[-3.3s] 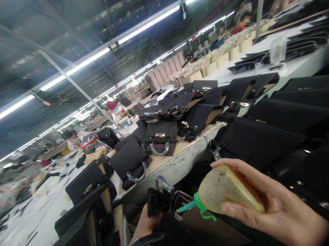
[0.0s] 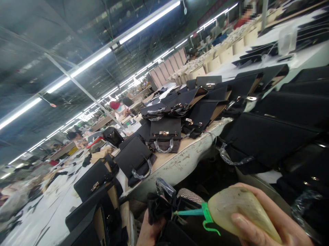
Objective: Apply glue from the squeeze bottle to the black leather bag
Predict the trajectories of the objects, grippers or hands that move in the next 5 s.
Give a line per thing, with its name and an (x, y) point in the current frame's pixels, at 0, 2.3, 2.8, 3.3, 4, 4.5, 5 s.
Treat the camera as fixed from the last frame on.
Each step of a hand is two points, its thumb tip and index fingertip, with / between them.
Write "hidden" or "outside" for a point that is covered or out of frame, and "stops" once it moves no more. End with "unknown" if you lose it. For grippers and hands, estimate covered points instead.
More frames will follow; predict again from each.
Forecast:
yellow glue squeeze bottle with green nozzle: hidden (246, 179) (256, 191) (292, 228) (250, 189) (265, 205) (287, 230)
black leather handbag with plastic-wrapped handles: hidden (190, 223) (195, 231) (200, 239) (197, 245) outside outside

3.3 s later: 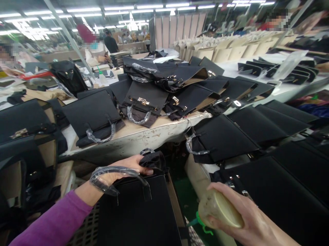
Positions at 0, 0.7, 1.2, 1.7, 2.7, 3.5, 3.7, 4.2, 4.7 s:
yellow glue squeeze bottle with green nozzle: (218, 210) (206, 178) (211, 193) (215, 212) (203, 188) (205, 183) (203, 188) (197, 190) (199, 189)
black leather handbag with plastic-wrapped handles: (141, 208) (137, 212) (137, 215) (137, 224) (132, 197) (125, 202) (123, 211) (128, 215) (129, 217)
left hand: (153, 174)/(149, 172) (150, 176)/(148, 173) (151, 175)/(154, 172) (151, 177)/(151, 174) (130, 191)/(131, 187) (123, 194)/(127, 198) (117, 206)/(124, 209) (109, 223)/(127, 210) (109, 227)/(128, 212)
right hand: (209, 213)/(207, 190) (201, 179)/(209, 163) (203, 195)/(207, 177) (207, 215)/(208, 192) (198, 189)/(206, 176) (204, 175)/(201, 178) (200, 185)/(204, 179) (189, 190)/(196, 178) (192, 190)/(200, 177)

